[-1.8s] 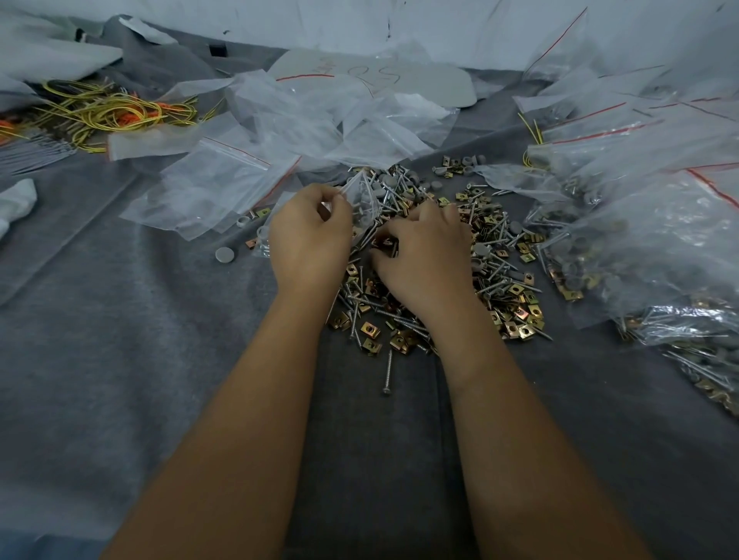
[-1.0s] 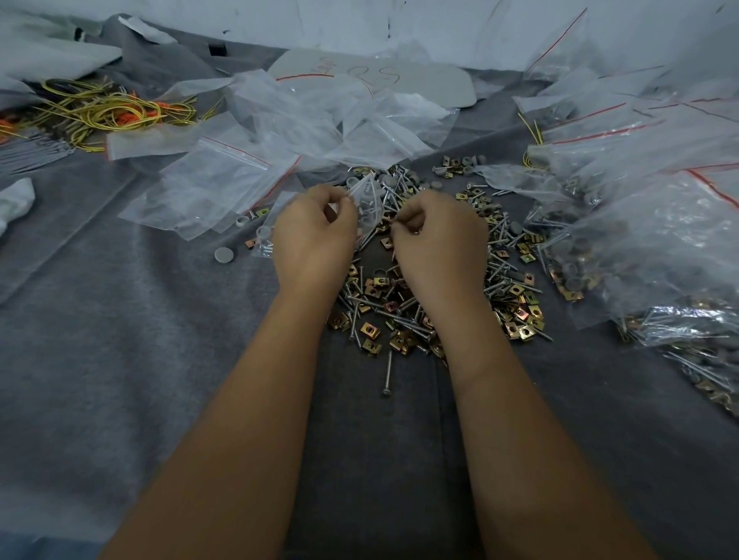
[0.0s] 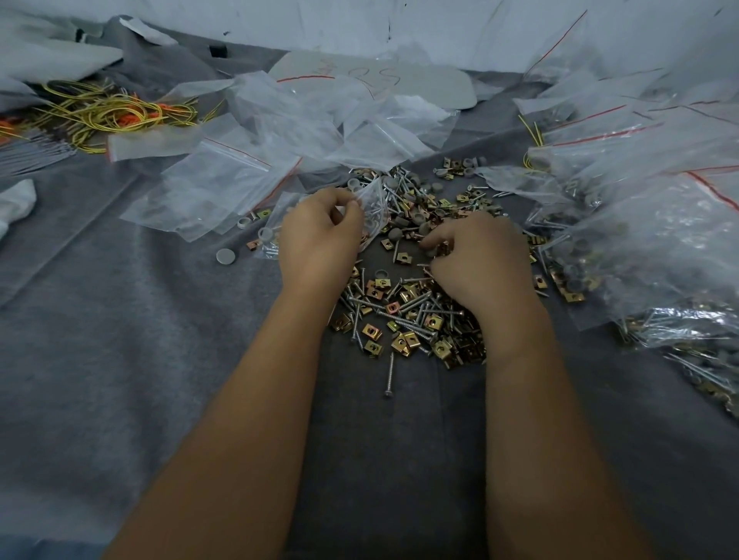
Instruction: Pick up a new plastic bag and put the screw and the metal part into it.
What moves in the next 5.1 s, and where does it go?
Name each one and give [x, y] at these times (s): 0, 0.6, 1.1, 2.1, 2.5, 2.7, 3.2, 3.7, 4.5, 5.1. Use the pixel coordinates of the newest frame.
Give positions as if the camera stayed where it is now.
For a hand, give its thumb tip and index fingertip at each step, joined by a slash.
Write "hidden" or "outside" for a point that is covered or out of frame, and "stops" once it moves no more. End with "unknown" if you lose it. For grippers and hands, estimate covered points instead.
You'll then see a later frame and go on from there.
right hand: [437, 254]/[412, 235] [419, 244]/[407, 237] [386, 242]/[389, 233] [406, 253]/[381, 249] [375, 272]/[375, 268] [381, 259]/[381, 253] [383, 217]/[376, 203] [408, 249]/[377, 246] [369, 268]/[378, 257] [386, 264]/[361, 250]

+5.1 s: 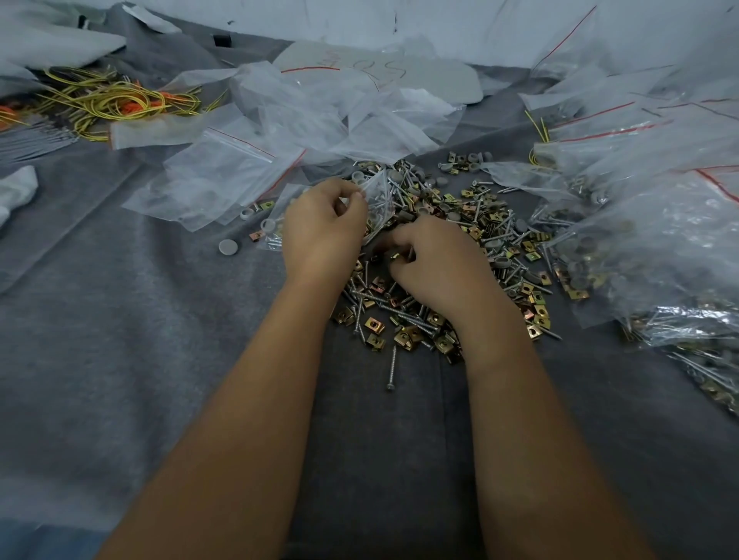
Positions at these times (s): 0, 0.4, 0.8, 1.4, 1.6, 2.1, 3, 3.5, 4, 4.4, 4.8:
right hand: [389, 257]/[365, 243] [403, 220]/[402, 207] [425, 213]/[417, 200] [378, 248]/[368, 239] [373, 260]/[376, 252] [394, 200]/[399, 169] [380, 239]/[385, 234] [423, 215]/[415, 207] [417, 243]/[415, 245] [408, 246]/[408, 241] [419, 208]/[417, 205]

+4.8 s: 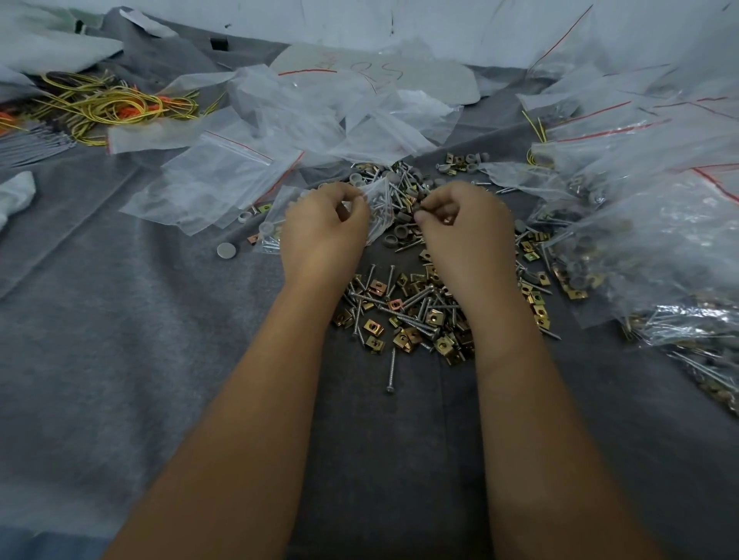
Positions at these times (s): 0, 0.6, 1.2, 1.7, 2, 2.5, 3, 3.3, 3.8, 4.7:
clear zip bag of screws and metal parts: [373, 208] [367, 207] [370, 211] [344, 217] [348, 216] [347, 215] [341, 211] [339, 202] [355, 206] [362, 206]
left hand: [356, 195]/[369, 196] [352, 194]/[365, 191] [355, 188]/[367, 184] [254, 170]/[282, 164] [286, 167]/[320, 172] [271, 166]/[304, 168] [277, 205]/[282, 199] [274, 184]/[285, 177] [387, 198]/[380, 203] [341, 185]/[354, 184]
right hand: [417, 210]/[415, 206] [394, 234]/[394, 229] [389, 222]/[378, 207] [402, 230]/[403, 215] [392, 231]/[396, 228] [396, 209]/[394, 203] [385, 222]/[376, 217] [392, 207]/[389, 205] [384, 209]/[368, 207] [460, 224]/[443, 177]

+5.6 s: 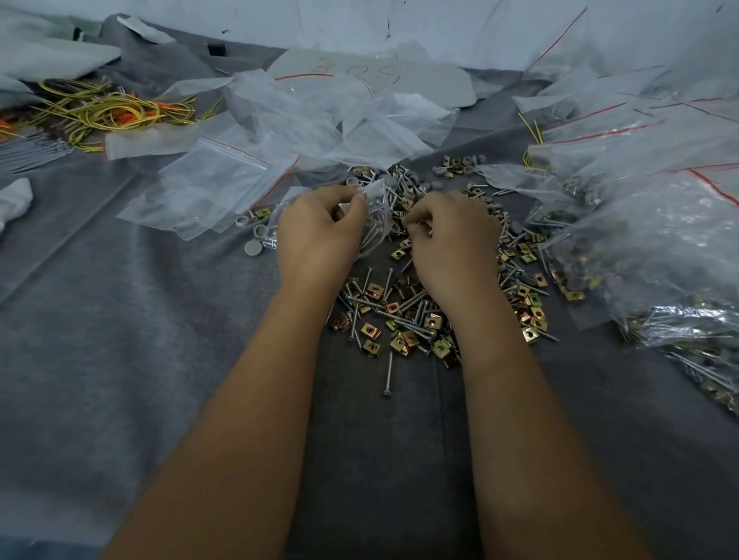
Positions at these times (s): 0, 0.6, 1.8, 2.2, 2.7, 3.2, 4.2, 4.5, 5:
clear zip bag of screws and metal parts: [369, 216] [365, 212] [351, 193] [355, 197] [363, 204] [328, 196] [367, 209] [368, 211] [333, 195]
left hand: [357, 189]/[366, 187] [351, 189]/[367, 191] [338, 185]/[338, 166] [342, 192]/[348, 178] [348, 184]/[361, 183] [299, 172]/[322, 177] [353, 187]/[372, 185] [357, 190]/[374, 188] [305, 179]/[325, 184]
right hand: [413, 218]/[406, 216] [418, 221]/[392, 204] [399, 246]/[403, 228] [419, 242]/[412, 218] [407, 201]/[404, 197] [374, 231]/[366, 193] [413, 199]/[406, 190] [386, 209]/[379, 199] [409, 215]/[393, 185]

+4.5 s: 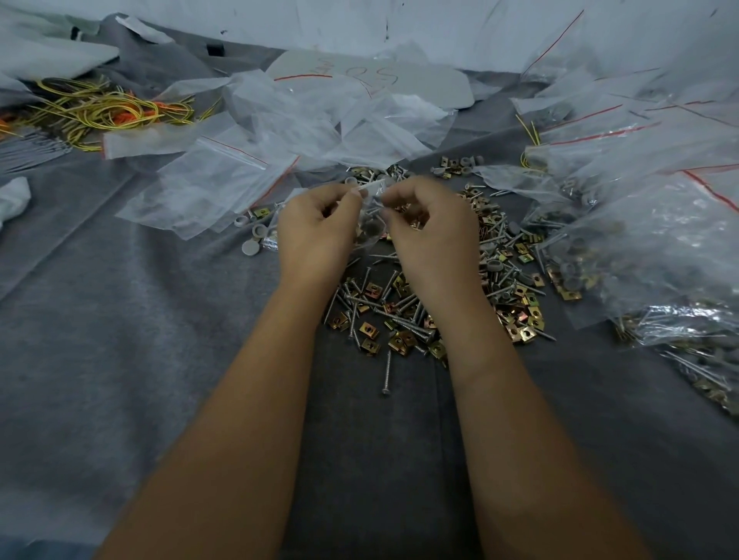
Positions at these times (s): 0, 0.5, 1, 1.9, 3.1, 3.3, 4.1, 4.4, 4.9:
clear zip bag of screws and metal parts: [367, 211] [332, 195] [336, 199] [371, 207] [387, 200] [390, 205] [388, 216] stops
left hand: [356, 190]/[373, 188] [304, 178]/[324, 184] [311, 178]/[330, 182] [364, 190]/[384, 192] [349, 159]/[366, 172] [342, 160]/[366, 180] [354, 174]/[359, 174] [352, 177]/[355, 186] [353, 179]/[358, 188]
right hand: [385, 209]/[378, 199] [407, 215]/[392, 185] [379, 226]/[359, 200] [378, 215]/[373, 201] [414, 185]/[431, 167] [426, 182]/[429, 173] [431, 190]/[430, 188] [433, 187]/[436, 186] [427, 187]/[430, 185]

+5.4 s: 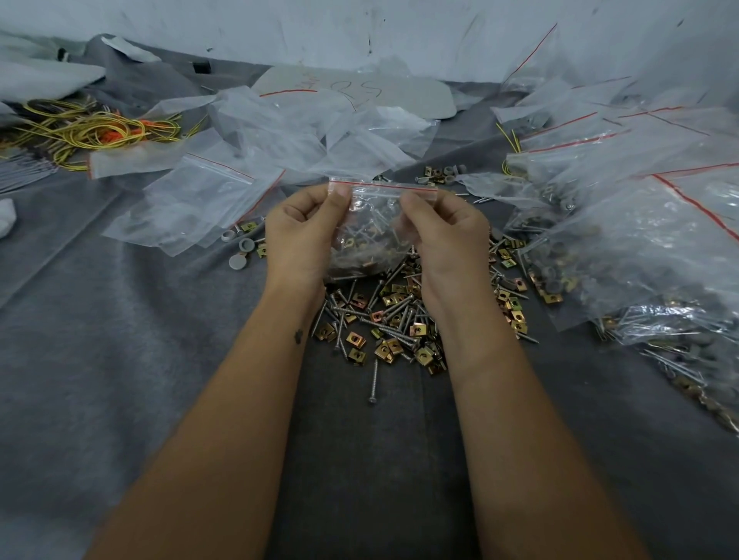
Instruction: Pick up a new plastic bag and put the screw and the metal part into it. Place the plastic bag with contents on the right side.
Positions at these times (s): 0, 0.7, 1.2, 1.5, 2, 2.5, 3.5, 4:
clear zip bag of screws and metal parts: [373, 231] [374, 238] [376, 243] [374, 237] [362, 225] [479, 145] [654, 239] [654, 239]
left hand: [349, 192]/[355, 200] [366, 206]/[372, 210] [375, 215]/[382, 211] [355, 201]/[378, 205] [336, 183]/[335, 186] [439, 194]/[421, 170] [362, 221]/[388, 207] [277, 229]/[252, 196]
right hand: [398, 200]/[396, 202] [381, 206]/[385, 201] [380, 212]/[382, 203] [389, 202]/[394, 196] [401, 185]/[388, 187] [485, 138]/[480, 130] [407, 207]/[399, 198] [361, 221]/[341, 219]

